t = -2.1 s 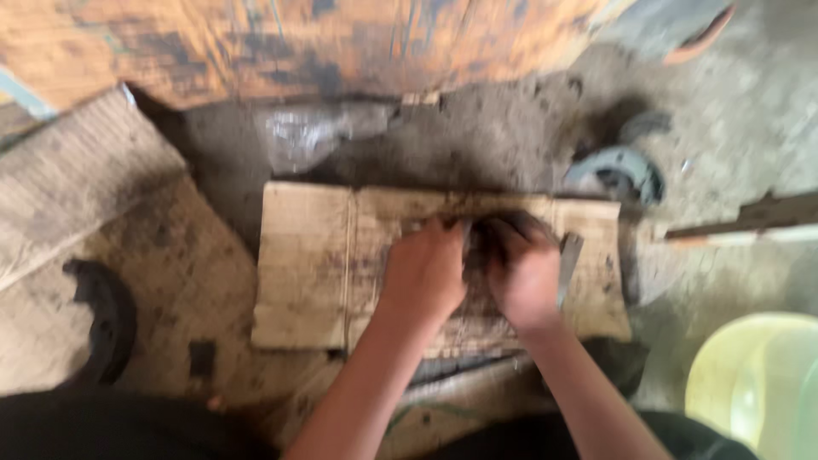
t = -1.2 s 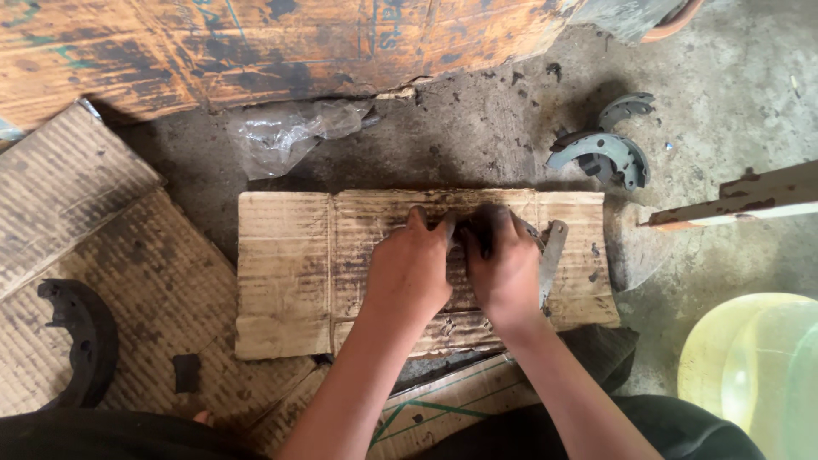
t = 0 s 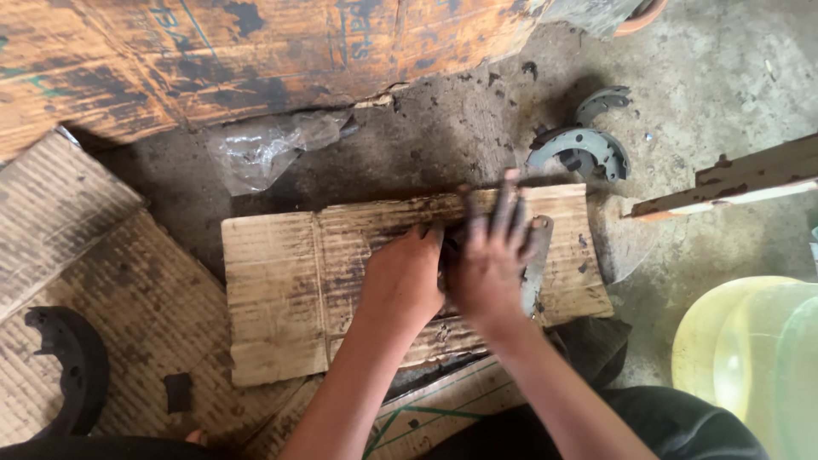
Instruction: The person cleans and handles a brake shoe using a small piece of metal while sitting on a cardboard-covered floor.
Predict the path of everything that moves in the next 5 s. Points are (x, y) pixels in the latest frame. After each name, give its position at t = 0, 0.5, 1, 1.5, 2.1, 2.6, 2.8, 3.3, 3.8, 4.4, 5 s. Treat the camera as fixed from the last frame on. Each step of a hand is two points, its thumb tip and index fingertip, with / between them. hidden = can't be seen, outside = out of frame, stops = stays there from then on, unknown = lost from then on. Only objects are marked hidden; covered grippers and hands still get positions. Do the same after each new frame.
small dark scraping piece: (455, 245) (477, 232) (495, 228) (487, 229) (490, 226) (492, 224) (492, 223) (492, 236) (488, 223) (491, 234) (457, 246)
left hand: (428, 287)/(432, 239) (431, 279)/(440, 231) (423, 286)/(431, 241) (417, 285)/(428, 235) (429, 292)/(435, 249) (427, 279)/(430, 242) (416, 286)/(420, 250) (421, 295)/(423, 254) (419, 282)/(417, 265) (418, 283)/(423, 248) (418, 282)/(433, 242)
right hand: (452, 239)/(470, 182) (473, 229)/(536, 164) (473, 228)/(528, 163) (478, 253)/(497, 185) (478, 242)/(498, 191) (469, 258)/(485, 202) (475, 232)/(521, 174) (479, 241)/(523, 181) (479, 229)/(515, 182) (489, 247)/(494, 217) (447, 262)/(449, 241)

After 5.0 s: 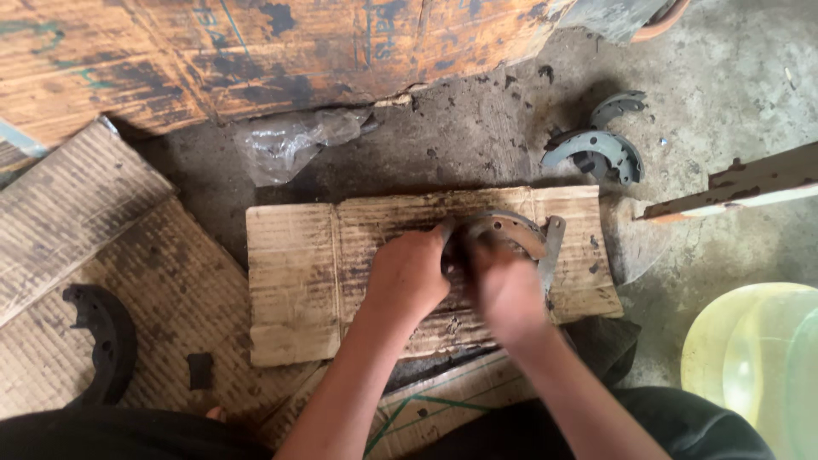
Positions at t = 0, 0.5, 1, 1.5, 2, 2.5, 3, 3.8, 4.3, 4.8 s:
small dark scraping piece: (470, 240) (477, 255) (477, 247) (484, 241) (476, 243) (481, 243) (478, 247) (483, 243) (476, 252) (475, 251)
left hand: (431, 275)/(446, 237) (439, 276)/(446, 243) (432, 271)/(444, 235) (435, 275)/(439, 247) (434, 280)/(440, 242) (435, 282)/(444, 238) (434, 286)/(439, 227) (434, 285)/(438, 248) (432, 288)/(459, 216) (438, 285)/(456, 210)
right hand: (460, 256)/(462, 235) (476, 257)/(467, 244) (471, 263)/(472, 243) (475, 266)/(474, 243) (474, 267)/(474, 239) (484, 262)/(476, 241) (481, 277)/(471, 244) (485, 292)/(478, 244) (475, 298)/(473, 250) (472, 288)/(475, 261)

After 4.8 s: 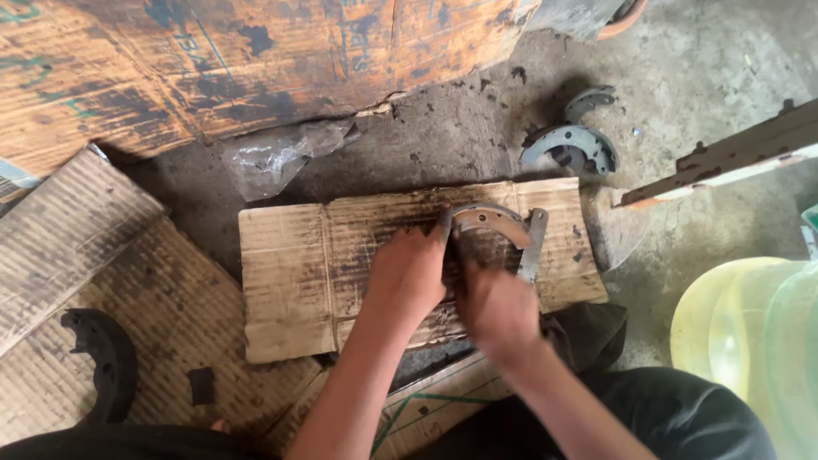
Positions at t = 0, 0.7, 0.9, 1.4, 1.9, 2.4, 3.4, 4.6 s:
rusty brake shoe with lever arm: (486, 216) (489, 209) (481, 208) (471, 210) (475, 204) (489, 241) (563, 393) (563, 393)
small dark scraping piece: (465, 248) (474, 242) (495, 229) (511, 232) (493, 237) (498, 236) (534, 260) (537, 266)
left hand: (431, 282)/(443, 208) (427, 271)/(444, 205) (426, 278)/(441, 209) (425, 280)/(441, 212) (423, 279)/(444, 212) (473, 224)/(462, 238) (490, 295)/(483, 290) (293, 348)/(286, 329)
right hand: (464, 284)/(466, 259) (483, 266)/(490, 268) (492, 262)/(503, 268) (507, 231)/(506, 222) (478, 241)/(486, 228) (494, 224)/(481, 221) (525, 251)/(525, 247) (520, 257)/(517, 252)

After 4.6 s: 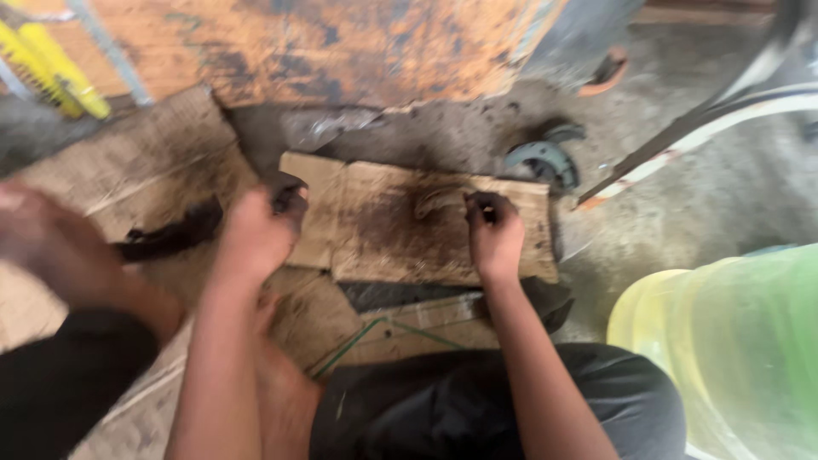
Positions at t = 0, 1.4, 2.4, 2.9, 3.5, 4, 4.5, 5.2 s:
rusty brake shoe with lever arm: (447, 201) (450, 177) (458, 168) (461, 173) (460, 167) (462, 167) (449, 167) (466, 166)
small dark scraping piece: (486, 211) (481, 214) (445, 207) (447, 213) (450, 207) (446, 201) (471, 202) (444, 198)
left hand: (302, 199)/(300, 193) (428, 220)/(434, 187) (407, 236)/(426, 187) (410, 230)/(426, 197) (418, 222)/(430, 182) stops
right hand: (474, 200)/(474, 200) (478, 215)/(474, 198) (442, 224)/(440, 209) (457, 219)/(452, 214) (461, 208)/(452, 201) (452, 223)/(441, 194) (469, 202)/(472, 187) (453, 210)/(438, 186)

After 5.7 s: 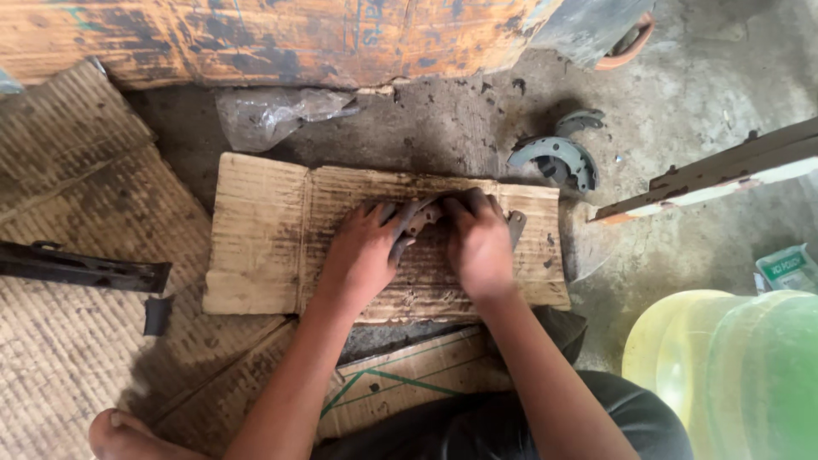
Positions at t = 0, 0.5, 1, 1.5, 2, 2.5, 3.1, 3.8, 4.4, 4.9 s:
rusty brake shoe with lever arm: (445, 204) (468, 205) (452, 202) (467, 202) (470, 201) (456, 199) stops
small dark scraping piece: (454, 208) (442, 220) (450, 215) (432, 221) (433, 226) (444, 213) (440, 215) (439, 217) (436, 235) (439, 219)
right hand: (461, 228)/(442, 201) (443, 231)/(423, 208) (467, 223)/(450, 200) (447, 242)/(429, 208) (439, 243)/(422, 219) (433, 208)/(433, 197) (436, 212)/(434, 197) (433, 217)/(429, 203) (423, 237)/(415, 221) (425, 214)/(426, 204)

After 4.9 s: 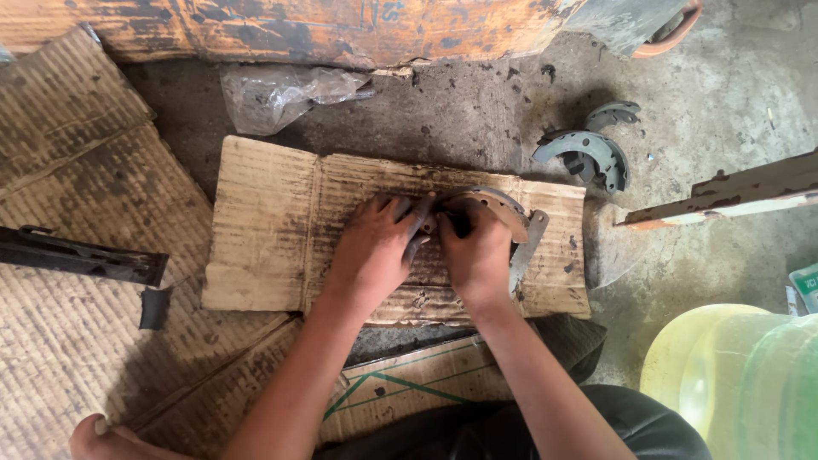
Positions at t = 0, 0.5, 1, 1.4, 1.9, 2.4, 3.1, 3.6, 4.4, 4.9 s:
small dark scraping piece: (456, 221) (459, 220) (464, 216) (462, 216) (441, 228) (435, 229) (444, 218) (443, 233) hidden hidden
left hand: (409, 243)/(427, 194) (416, 244)/(429, 194) (408, 247)/(432, 194) (408, 248)/(428, 194) (403, 251)/(428, 190) (400, 250)/(429, 189) (403, 250)/(433, 197) (389, 242)/(428, 199) (434, 236)/(434, 217) (401, 224)/(421, 191)
right hand: (442, 215)/(443, 204) (448, 218)/(444, 203) (450, 217)/(447, 205) (448, 220)/(448, 214) (442, 220)/(440, 214) (438, 235)/(429, 219) (457, 225)/(434, 209) (436, 244)/(419, 239) (547, 224)/(563, 204) (511, 223)/(508, 212)

